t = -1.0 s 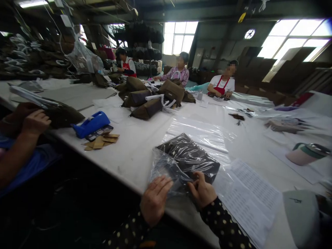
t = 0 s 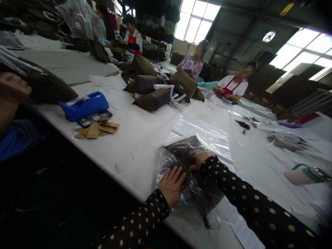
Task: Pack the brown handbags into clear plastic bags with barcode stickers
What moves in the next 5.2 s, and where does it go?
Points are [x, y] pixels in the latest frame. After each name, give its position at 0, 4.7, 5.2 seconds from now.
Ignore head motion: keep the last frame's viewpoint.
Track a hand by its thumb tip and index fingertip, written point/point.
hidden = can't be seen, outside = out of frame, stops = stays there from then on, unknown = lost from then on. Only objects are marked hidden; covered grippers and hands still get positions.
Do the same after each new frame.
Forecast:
brown handbag with wrapped handles: [183, 84] [224, 174] [200, 246]
left hand: [184, 186]/[187, 174] [267, 128]/[242, 122] unknown
right hand: [186, 162]/[194, 160] [254, 211]/[265, 196] outside

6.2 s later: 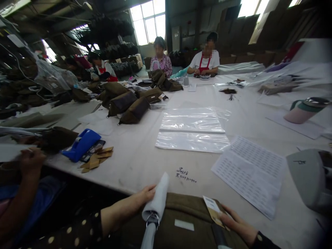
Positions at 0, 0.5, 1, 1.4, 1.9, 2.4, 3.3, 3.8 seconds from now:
brown handbag with wrapped handles: [184, 225] [190, 179] [186, 178] [187, 170] [184, 164] stops
barcode sticker sheet: [251, 173] [251, 173] [251, 173] [251, 173] [249, 166] [250, 158] [240, 145] [240, 145]
left hand: [153, 187]/[158, 185] [164, 180]/[162, 162] [178, 178]/[178, 160] [178, 170]/[180, 155] [154, 140]/[158, 136] [175, 134]/[173, 135] [175, 142]/[175, 129] [168, 131]/[169, 132]
right hand: [220, 212]/[220, 205] [210, 180]/[215, 157] [193, 181]/[192, 163] [196, 172]/[194, 157] [233, 162]/[242, 149] [241, 137]/[242, 130] [204, 129]/[205, 134] [212, 134]/[211, 137]

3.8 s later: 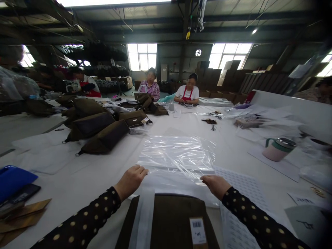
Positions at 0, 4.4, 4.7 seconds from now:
brown handbag with wrapped handles: [169, 225] outside outside
left hand: [146, 174]/[148, 175] outside outside

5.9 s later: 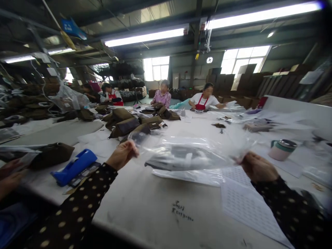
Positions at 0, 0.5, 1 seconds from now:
brown handbag with wrapped handles: [187, 158] [189, 195] [204, 183]
clear plastic bag: [187, 152] [190, 208] [207, 199]
left hand: [136, 144]/[135, 150] [148, 206]/[143, 218] [209, 178]/[207, 175]
right hand: [241, 153]/[239, 158] [235, 234]/outside [269, 226]/[269, 228]

